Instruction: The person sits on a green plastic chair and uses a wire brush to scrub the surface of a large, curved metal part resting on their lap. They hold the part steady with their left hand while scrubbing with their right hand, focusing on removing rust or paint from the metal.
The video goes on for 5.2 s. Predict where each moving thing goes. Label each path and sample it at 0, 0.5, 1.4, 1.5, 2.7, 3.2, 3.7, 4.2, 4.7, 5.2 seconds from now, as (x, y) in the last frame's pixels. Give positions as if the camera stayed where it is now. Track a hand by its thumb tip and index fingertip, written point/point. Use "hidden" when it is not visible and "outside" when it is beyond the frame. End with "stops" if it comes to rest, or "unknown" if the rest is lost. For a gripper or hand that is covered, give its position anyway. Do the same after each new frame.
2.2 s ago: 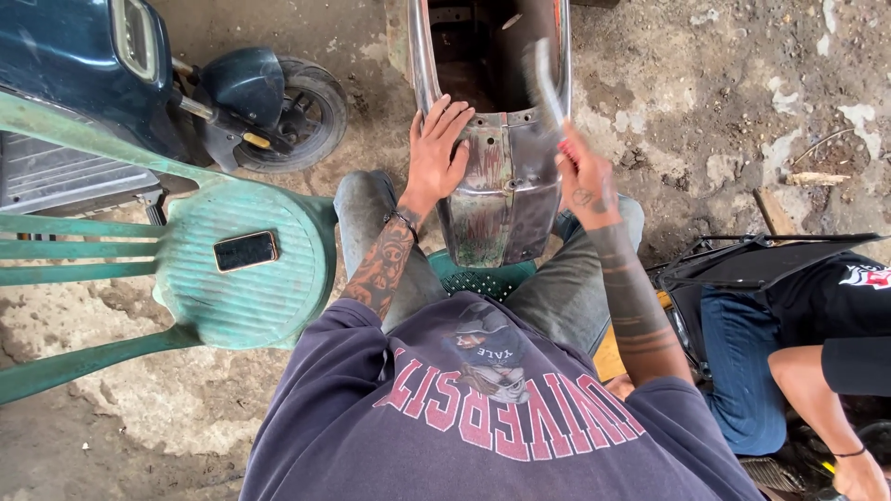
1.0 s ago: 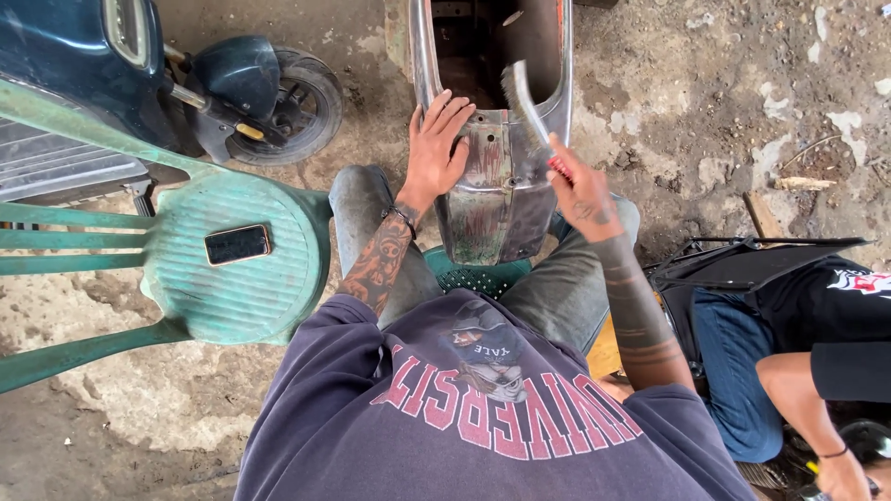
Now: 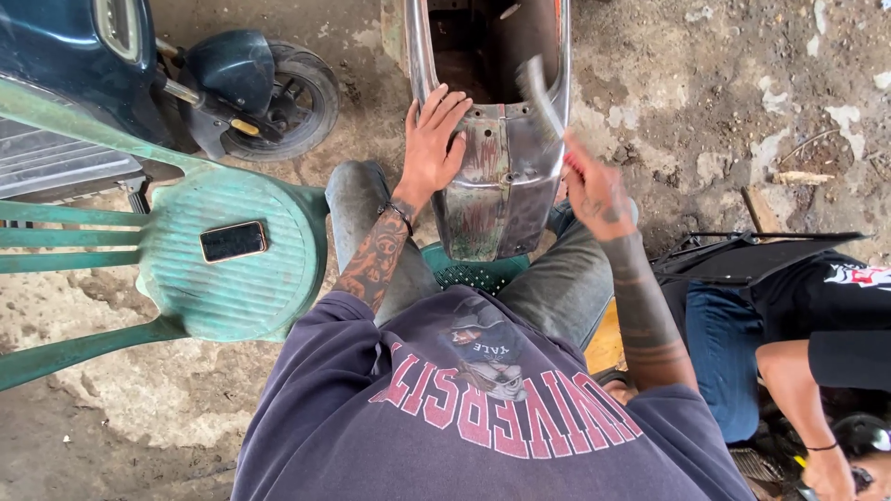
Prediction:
wire brush with red handle: (553, 120) (534, 118) (532, 125) (551, 117) (559, 114) (526, 134) (561, 116) (560, 117) (535, 127) (544, 113)
right hand: (563, 168)/(567, 132) (550, 169)/(551, 135) (555, 172)/(560, 133) (563, 167)/(568, 133) (568, 166)/(567, 130) (542, 187)/(543, 146) (567, 158)/(571, 128) (565, 162)/(571, 129) (551, 179)/(553, 142) (549, 159)/(555, 126)

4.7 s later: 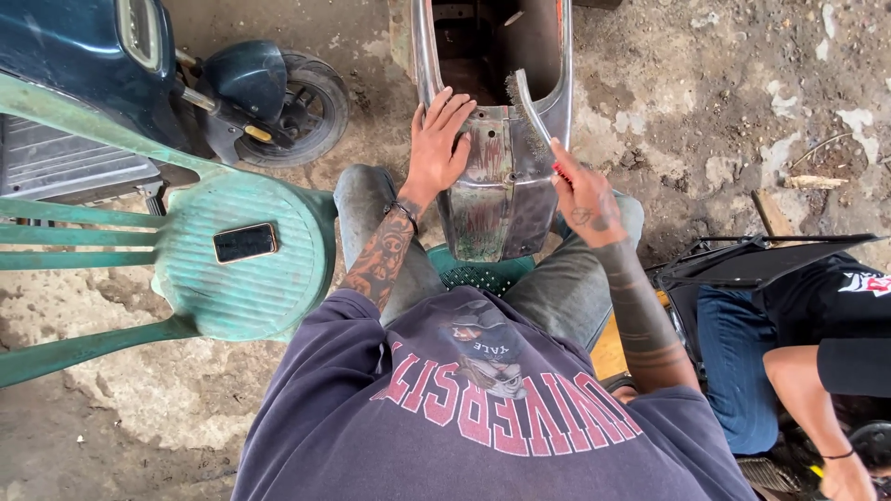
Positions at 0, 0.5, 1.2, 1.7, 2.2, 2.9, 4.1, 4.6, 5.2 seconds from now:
wire brush with red handle: (537, 127) (547, 113) (536, 122) (544, 126) (572, 136) (531, 169) (643, 212) stops
large curved metal scooter body: (494, 120) (493, 118) (493, 118) (494, 121) (497, 129) (496, 130) (500, 136) (500, 137) (501, 144)
left hand: (469, 133)/(475, 103) (469, 135)/(474, 101) (469, 132)/(475, 103) (470, 133)/(476, 102) (470, 134)/(475, 102) (469, 131)/(476, 102) (574, 164)/(589, 125) (563, 142)/(585, 119) (546, 104)/(575, 75)
right hand: (554, 177)/(556, 141) (552, 157)/(558, 126) (551, 172)/(555, 135) (553, 175)/(559, 142) (577, 187)/(586, 149) (545, 220)/(549, 185) (633, 247)/(647, 220) (637, 255)/(652, 231) (638, 250)/(653, 225)

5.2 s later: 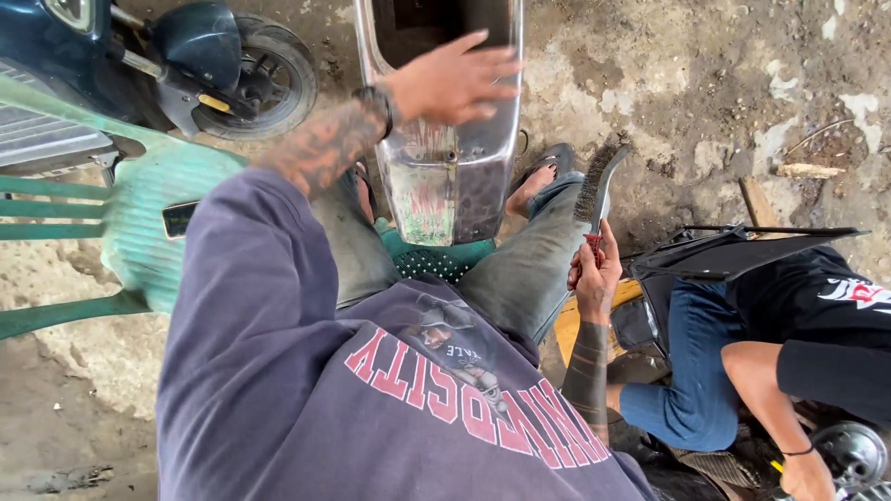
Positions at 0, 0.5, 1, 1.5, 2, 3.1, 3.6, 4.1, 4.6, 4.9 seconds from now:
wire brush with red handle: (597, 205) (476, 119) (480, 211) (476, 175) (469, 135) (454, 89) (459, 139) (455, 165) (441, 164) (461, 150)
large curved metal scooter body: (443, 122) (437, 124) (441, 140) (444, 135) (450, 132) (440, 122) (434, 114) (434, 112) (436, 111) (443, 104)
left hand: (490, 80)/(521, 47) (412, 171)/(389, 130) (410, 224)/(387, 193) (408, 223)/(389, 231) (407, 229)/(399, 204) (413, 234)/(407, 208) (413, 238)/(392, 204) (417, 235)/(393, 203) (413, 239)/(396, 206) (418, 237)/(403, 208)
right hand: (586, 242)/(605, 216) (492, 177)/(494, 140) (497, 254)/(492, 217) (493, 217)/(497, 180) (483, 159)/(499, 179) (466, 131)/(467, 91) (474, 191)/(472, 151) (470, 215)/(470, 178) (455, 218)/(454, 174) (472, 207)/(472, 165)

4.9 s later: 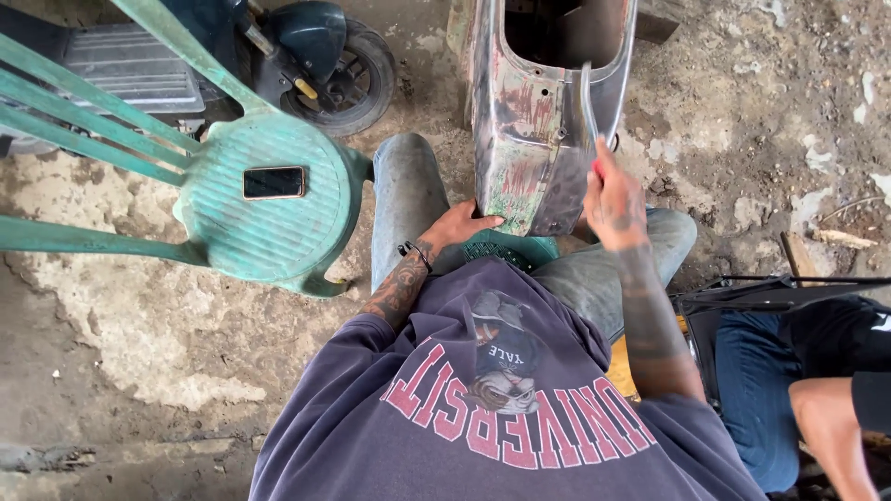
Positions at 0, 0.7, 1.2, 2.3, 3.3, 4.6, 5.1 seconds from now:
wire brush with red handle: (590, 122) (606, 140) (584, 179) (587, 196) (620, 119) (585, 121) (583, 117)
left hand: (508, 219)/(485, 199) (505, 222)/(477, 208) stops
right hand: (591, 177)/(595, 139) (598, 194)/(611, 160) (580, 224)/(590, 191) (577, 236)/(591, 204) (610, 169)/(628, 137) (581, 170)/(592, 134) (576, 167)/(593, 133)

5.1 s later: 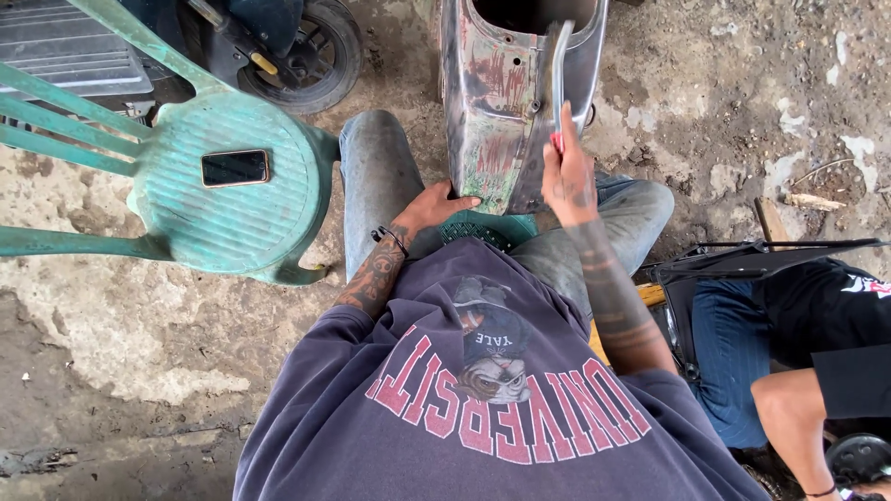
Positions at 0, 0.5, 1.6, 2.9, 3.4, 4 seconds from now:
wire brush with red handle: (557, 92) (554, 131) (554, 99) (557, 91) (558, 88) (555, 62)
right hand: (551, 145)/(568, 108) (552, 182)/(564, 140) (547, 146)/(567, 110) (543, 136)/(573, 104) (542, 134)/(570, 99) (546, 106)/(569, 67)

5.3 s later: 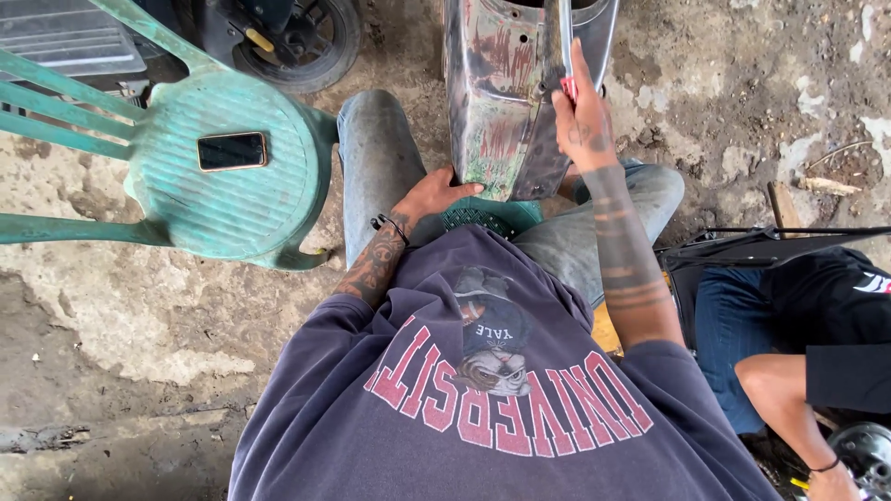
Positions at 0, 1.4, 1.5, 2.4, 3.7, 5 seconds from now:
wire brush with red handle: (565, 39) (563, 13) (562, 28) (565, 33) (566, 11) (557, 4)
right hand: (559, 86)/(583, 43) (557, 46)/outside (555, 67)/(580, 23) (561, 54)/(576, 10) (568, 29)/outside (568, 18)/(562, 8)

